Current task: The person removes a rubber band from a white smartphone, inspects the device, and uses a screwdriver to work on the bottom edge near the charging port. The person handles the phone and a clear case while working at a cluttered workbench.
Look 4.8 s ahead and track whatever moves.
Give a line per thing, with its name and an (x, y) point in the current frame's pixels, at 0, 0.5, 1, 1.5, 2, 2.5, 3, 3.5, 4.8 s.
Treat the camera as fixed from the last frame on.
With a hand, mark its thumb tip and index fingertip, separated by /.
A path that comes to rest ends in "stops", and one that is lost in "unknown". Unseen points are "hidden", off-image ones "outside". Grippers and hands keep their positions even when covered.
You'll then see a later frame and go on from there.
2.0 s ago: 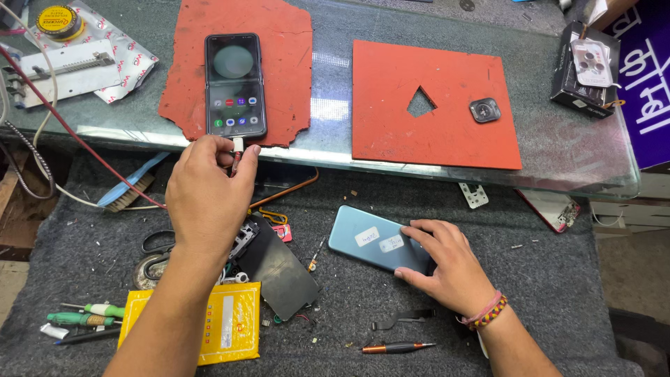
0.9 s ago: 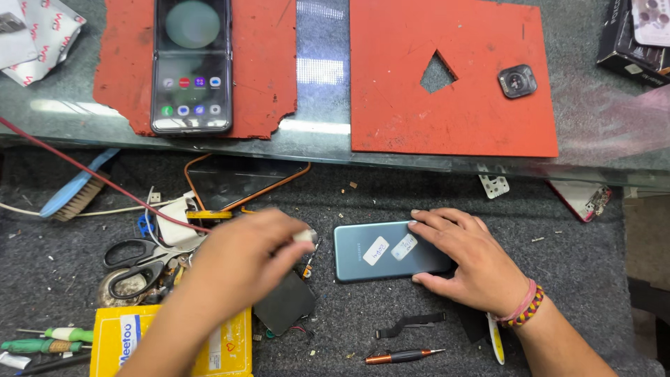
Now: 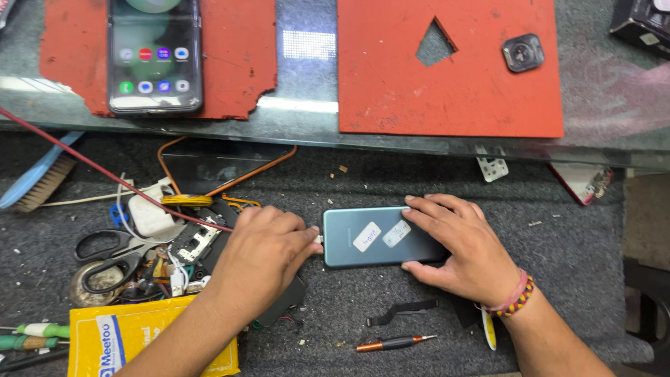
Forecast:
light blue smartphone with stickers: (382, 237) (386, 235) (389, 248) (379, 252) (387, 250) (371, 252) (393, 235) (379, 242) (358, 254)
red charging cable: (117, 180) (149, 189) (152, 187) (154, 194) (177, 200) (143, 190) (148, 195) (122, 187) (124, 185)
left hand: (319, 252)/(317, 236) (323, 252)/(320, 239) (338, 262)/(334, 248) (328, 237)/(325, 205) (347, 278)/(347, 240) (340, 283)/(346, 229) (326, 225)/(331, 206) (319, 237)/(328, 218) (270, 190)/(255, 147)
right hand: (412, 268)/(407, 213) (414, 268)/(410, 221) (422, 255)/(474, 207) (431, 242)/(446, 189) (433, 230)/(432, 225) (391, 294)/(390, 239) (423, 219)/(417, 210) (413, 263)/(423, 250) (381, 286)/(379, 241)

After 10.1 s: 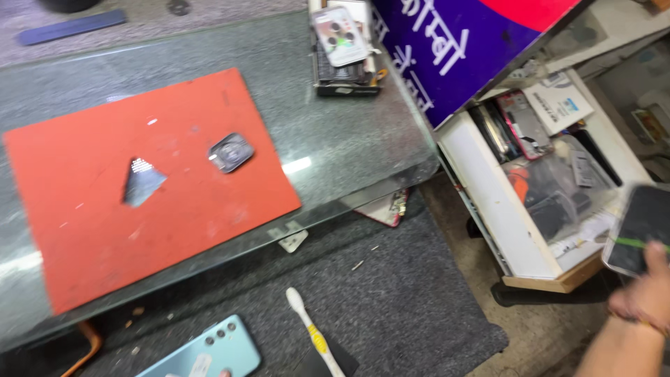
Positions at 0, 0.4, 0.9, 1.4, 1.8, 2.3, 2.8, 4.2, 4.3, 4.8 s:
light blue smartphone with stickers: hidden (148, 368) outside outside outside stops
white iPhone: (641, 230) (619, 235) (564, 164) (568, 156) outside outside outside outside outside outside
clear phone case: (641, 230) (620, 239) (564, 168) (566, 164) outside outside outside outside outside outside
green rubber band: (634, 243) (615, 246) (556, 176) (557, 179) outside outside outside outside outside outside
white drawer of phone parts: (550, 178) (545, 187) (515, 161) (358, 270) stops
right hand: (646, 240)/(639, 238) (635, 246)/(629, 236) (577, 169)/(570, 157) (580, 183)/(560, 169) outside outside outside/(196, 360) outside outside outside

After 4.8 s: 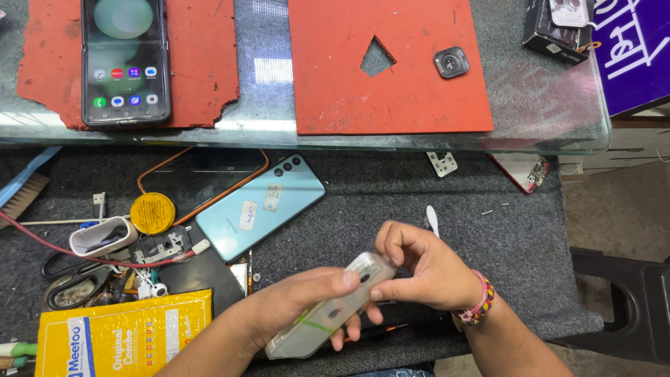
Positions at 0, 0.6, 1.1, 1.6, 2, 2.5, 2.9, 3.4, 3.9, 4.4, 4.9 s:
white iPhone: (328, 309) (328, 313) (328, 312) (325, 288) (293, 250) (314, 259) (330, 267) (333, 267) (328, 264) (317, 263) (285, 258)
clear phone case: (328, 309) (328, 314) (329, 313) (338, 287) (366, 331) (422, 250) stops
green rubber band: (313, 325) (313, 326) (312, 323) (318, 304) (294, 267) (315, 276) (325, 292) (328, 294) (336, 293) (353, 299) (337, 269)
left hand: (350, 274)/(374, 302) (358, 283)/(373, 312) (355, 284)/(371, 312) (336, 239)/(372, 258) (255, 197)/(320, 201) (278, 210)/(333, 207) (315, 221)/(361, 239) (317, 231)/(359, 245) (310, 223)/(329, 208) (303, 228)/(299, 199) (265, 219)/(261, 196)
right hand: (378, 295)/(400, 265) (376, 305)/(402, 273) (376, 304)/(398, 274) (375, 276)/(376, 239) (393, 331)/(383, 308) (364, 272)/(371, 257) (334, 300)/(340, 292) (337, 297)/(344, 288) (336, 341)/(347, 295) (337, 343)/(347, 334) (342, 294)/(335, 279)

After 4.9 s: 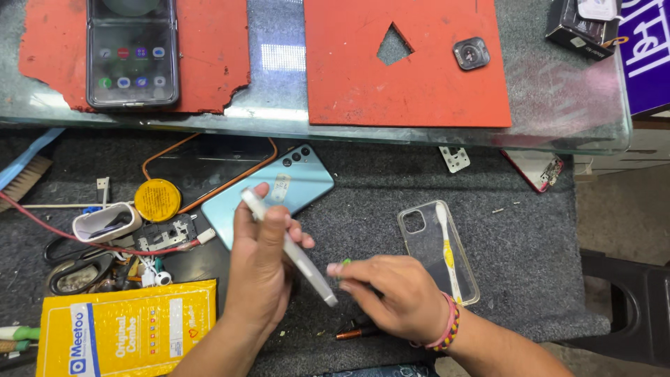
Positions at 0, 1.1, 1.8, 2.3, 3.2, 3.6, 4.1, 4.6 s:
white iPhone: (291, 249) (334, 266) (331, 266) (308, 258) (336, 262) (364, 218) (356, 246) (351, 259)
green rubber band: (344, 263) (371, 268) (383, 273) (379, 264) (371, 249) hidden hidden hidden
left hand: (273, 208)/(268, 184) (292, 218)/(342, 241) (285, 213)/(332, 227) (272, 220)/(296, 204) (298, 225)/(326, 226) (302, 226)/(306, 196) (336, 289)/(316, 216) (338, 300)/(311, 196)
right hand: (348, 288)/(342, 272) (362, 322)/(363, 281) (386, 309)/(387, 260) (378, 261)/(375, 246) (382, 294)/(376, 271) (404, 247)/(412, 207) (395, 268)/(371, 230) (412, 273)/(361, 243)

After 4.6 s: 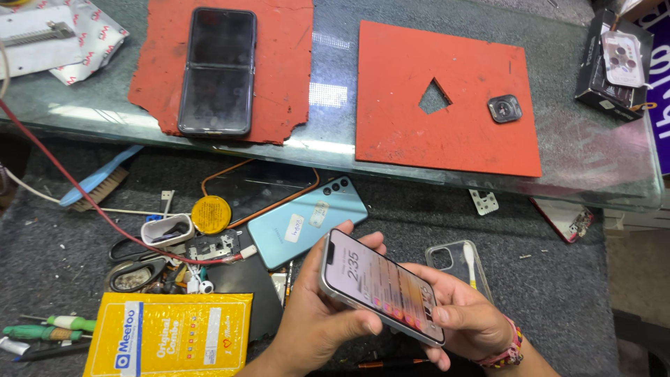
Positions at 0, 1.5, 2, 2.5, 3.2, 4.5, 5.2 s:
white iPhone: (382, 287) (364, 274) (375, 271) (363, 272) (355, 266) (316, 277) (313, 278)
left hand: (374, 320)/(349, 225) (339, 266)/(343, 231) (364, 287)/(340, 229) (320, 248)/(351, 241) (315, 250)/(340, 240) (321, 277)/(337, 244) (333, 288)/(337, 245)
right hand: (439, 306)/(390, 274) (435, 325)/(392, 264) (423, 315)/(399, 247) (425, 323)/(410, 270) (431, 298)/(444, 280) (384, 298)/(412, 293) (383, 300)/(423, 303)

